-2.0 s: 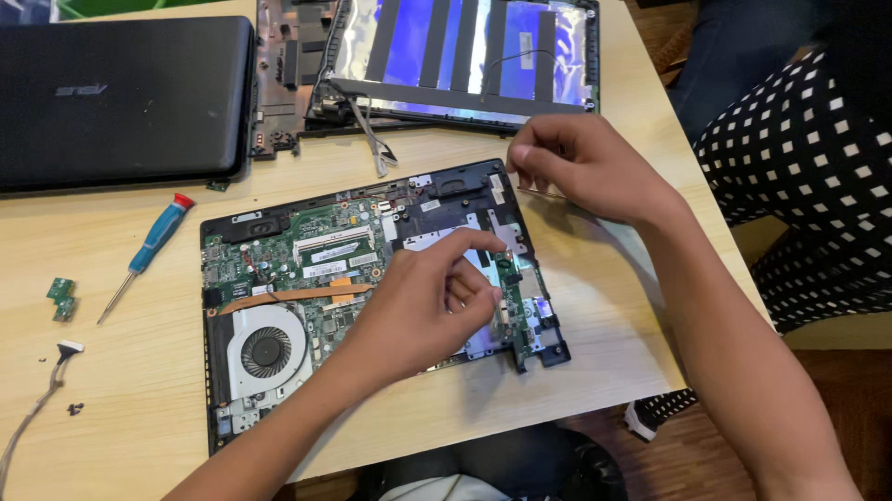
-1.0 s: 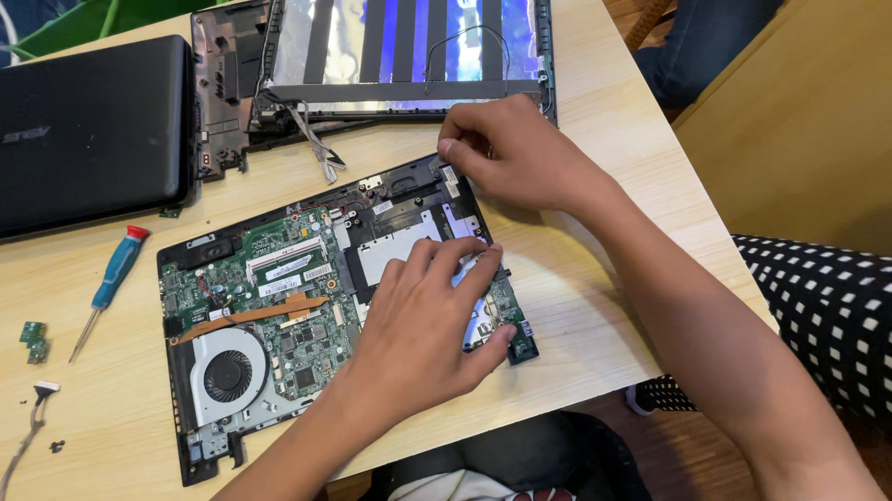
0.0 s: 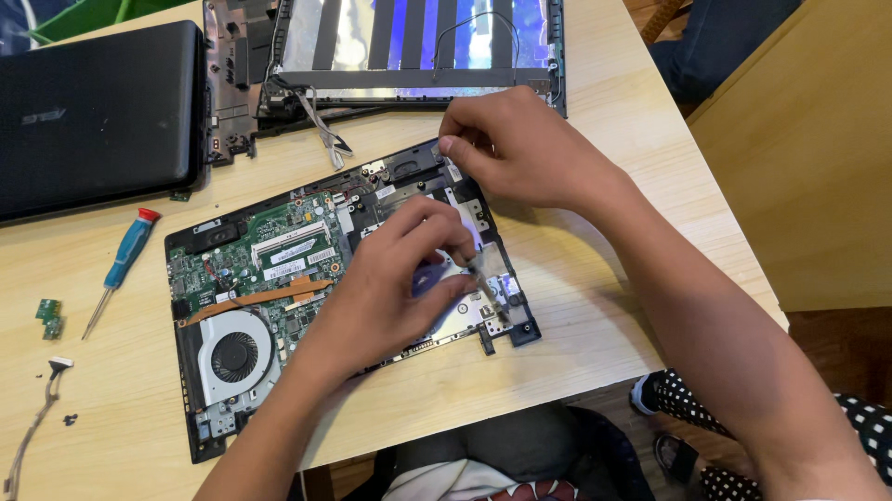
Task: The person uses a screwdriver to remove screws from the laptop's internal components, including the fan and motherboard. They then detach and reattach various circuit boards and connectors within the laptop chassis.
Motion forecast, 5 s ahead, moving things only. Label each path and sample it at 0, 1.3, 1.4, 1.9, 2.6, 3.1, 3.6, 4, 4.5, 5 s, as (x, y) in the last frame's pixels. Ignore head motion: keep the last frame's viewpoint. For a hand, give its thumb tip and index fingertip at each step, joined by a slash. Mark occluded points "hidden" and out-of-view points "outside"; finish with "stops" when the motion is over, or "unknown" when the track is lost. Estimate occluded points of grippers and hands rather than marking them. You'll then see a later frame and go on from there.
long green circuit board with ports: (482, 276) (424, 194) (426, 193) (434, 252) (449, 234) (453, 250) (415, 231) (251, 200) (482, 269) (487, 259)
left hand: (463, 274)/(469, 257) (389, 244)/(381, 237) (388, 241)/(388, 246) (372, 216)/(382, 211) (445, 264)/(413, 179) (487, 302)/(422, 190) (457, 287)/(389, 176) (302, 250)/(217, 138) (518, 314)/(457, 211) (519, 311)/(466, 208)
right hand: (443, 143)/(455, 152) (448, 183)/(424, 164) (446, 185)/(420, 164) (489, 222)/(424, 200) (442, 209)/(435, 207) (446, 156)/(445, 167) (458, 123)/(453, 138) (456, 117)/(452, 127) (456, 122)/(453, 135) (452, 128)/(450, 142)

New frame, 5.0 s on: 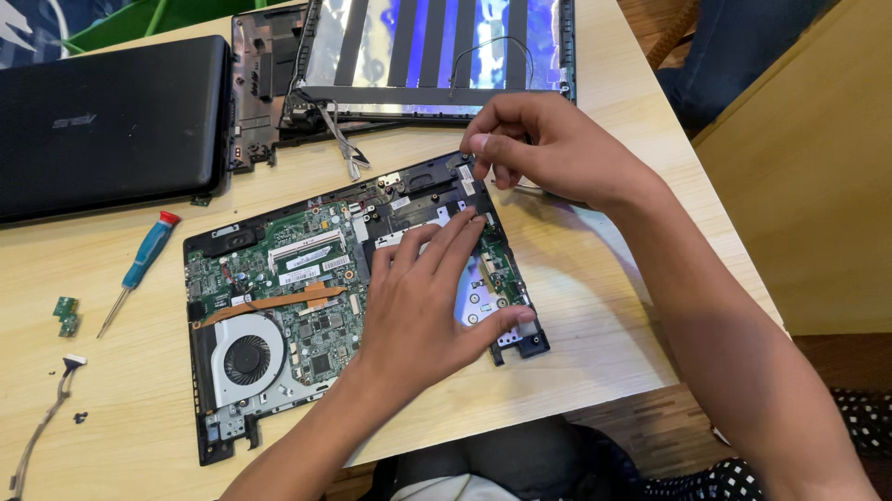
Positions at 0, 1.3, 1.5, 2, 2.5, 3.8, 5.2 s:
left hand: (531, 319)/(480, 218) (495, 289)/(496, 242) (495, 288)/(496, 249) (512, 311)/(490, 237) (504, 318)/(487, 238) (510, 310)/(514, 259) (485, 299)/(495, 250)
right hand: (471, 141)/(467, 154) (459, 158)/(463, 170) (458, 162)/(461, 172) (458, 164)/(461, 174) (457, 164)/(460, 174) (454, 173)/(459, 181) (514, 330)/(522, 295)

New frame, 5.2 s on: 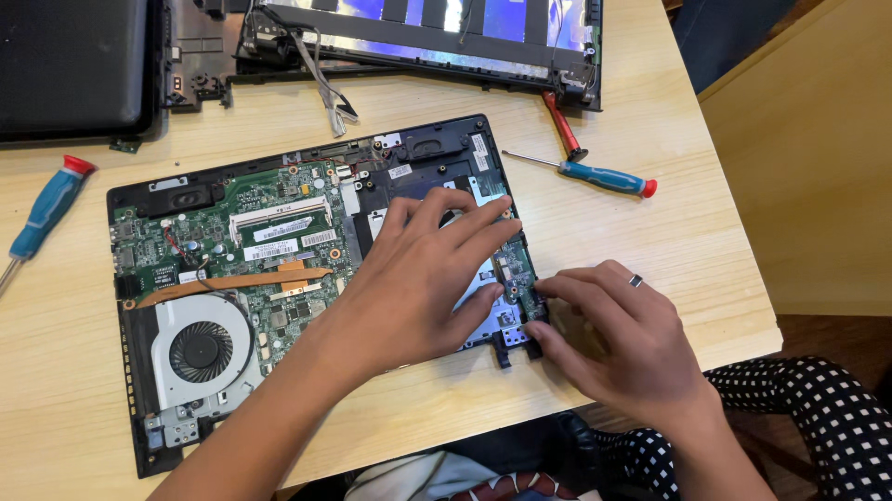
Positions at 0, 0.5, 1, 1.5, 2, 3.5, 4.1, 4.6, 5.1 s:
long green circuit board with ports: (517, 264) (515, 269) (518, 272) (516, 276) (515, 274) (534, 273) (527, 253) (525, 246) (539, 277)
left hand: (497, 288)/(514, 234) (503, 292)/(512, 240) (512, 288)/(514, 237) (510, 294)/(513, 242) (511, 291)/(511, 248) (540, 317)/(530, 232) (536, 284)/(532, 226) (523, 263)/(530, 217) (546, 332)/(533, 233)
right hand: (531, 326)/(542, 287) (527, 331)/(545, 309) (528, 331)/(547, 314) (524, 333)/(542, 319) (524, 331)/(539, 316) (574, 302)/(555, 282) (575, 302)/(559, 269) (575, 303)/(561, 266) (585, 289)/(575, 260)

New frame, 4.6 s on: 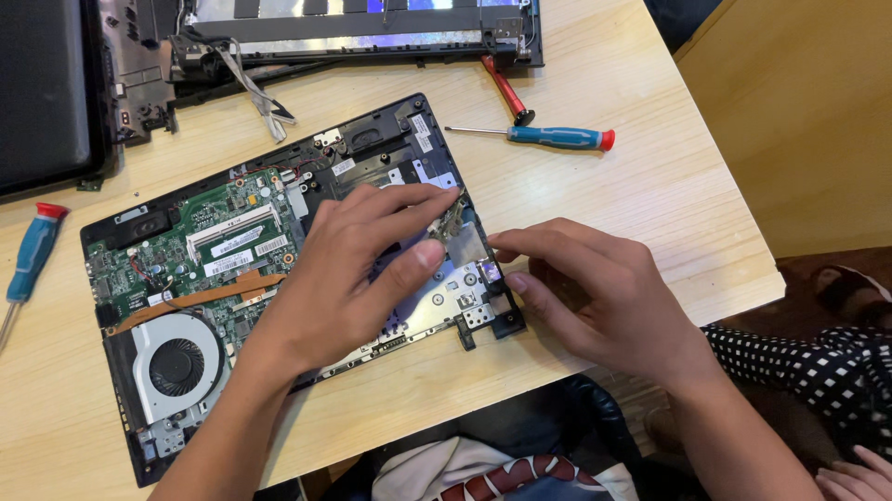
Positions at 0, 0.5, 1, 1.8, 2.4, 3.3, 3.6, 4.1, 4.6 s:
long green circuit board with ports: (449, 227) (480, 256) (473, 252) (474, 247) (470, 246) (468, 261) (462, 256) stops
left hand: (434, 245)/(461, 194) (494, 311)/(470, 210) (499, 309)/(457, 213) (474, 285)/(463, 216) (466, 270)/(458, 216) (445, 277)/(449, 218) (384, 259)/(414, 216) (168, 204)/(192, 154) outside
right hand: (515, 278)/(494, 241) (525, 262)/(510, 233) (512, 281)/(491, 266) (504, 282)/(493, 264) (496, 286)/(491, 272) (512, 285)/(473, 272) (507, 267)/(457, 256) (477, 228)/(442, 226) (396, 136)/(371, 133)

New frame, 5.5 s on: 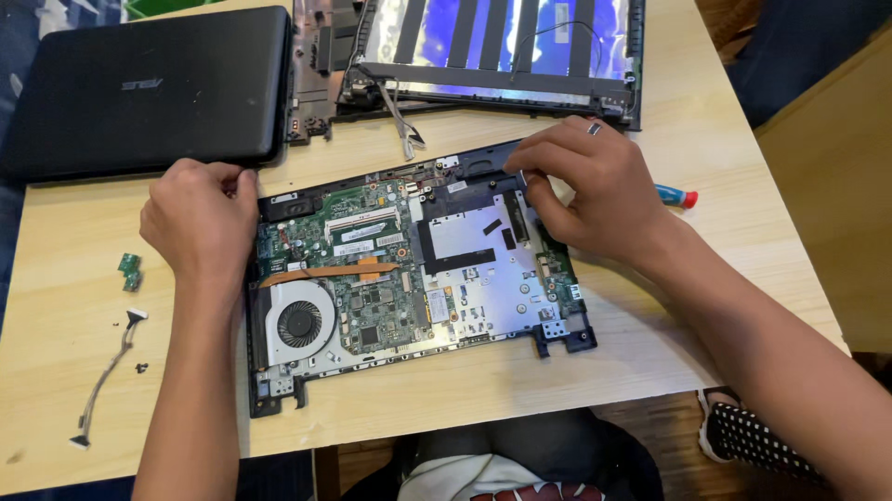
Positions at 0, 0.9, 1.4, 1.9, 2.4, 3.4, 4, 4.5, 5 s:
small thin L-shaped green circuit board: hidden hidden hidden (268, 178) (282, 158) (529, 293) (534, 293) (536, 293) (521, 275)
left hand: (246, 172)/(240, 172) (248, 164)/(244, 174) (241, 175)/(249, 183) (255, 185)/(248, 176) (270, 170)/(266, 159) (524, 277)/(534, 288) (525, 273)/(530, 268) (536, 292)/(535, 270) (514, 272)/(524, 261)
right hand: (539, 170)/(512, 170) (536, 167)/(512, 165) (540, 169)/(514, 168) (536, 175)/(513, 175) (548, 161)/(525, 160) (560, 152)/(538, 151) (550, 158)/(526, 159) stops

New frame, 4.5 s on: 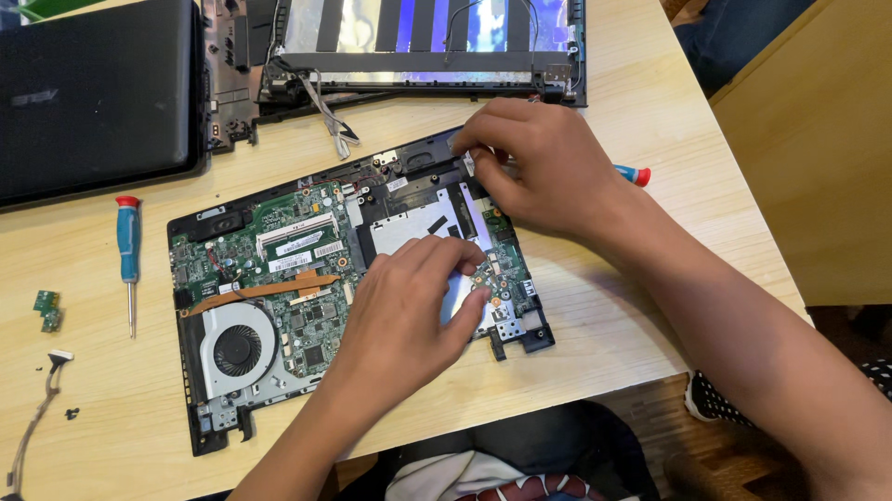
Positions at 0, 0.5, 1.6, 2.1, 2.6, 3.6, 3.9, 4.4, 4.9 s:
small thin L-shaped green circuit board: (485, 289) (465, 273) (120, 358) stops
small green circuit board with metal port: (47, 310) (47, 310) (38, 310) (117, 277) (541, 320) (512, 323) stops
left hand: (481, 291)/(478, 267) (452, 273)/(464, 260) outside (72, 301)/(93, 286) (534, 323)/(537, 321) (538, 337)/(516, 296) (535, 337)/(511, 298) (540, 330)/(509, 293) (528, 323)/(512, 296)

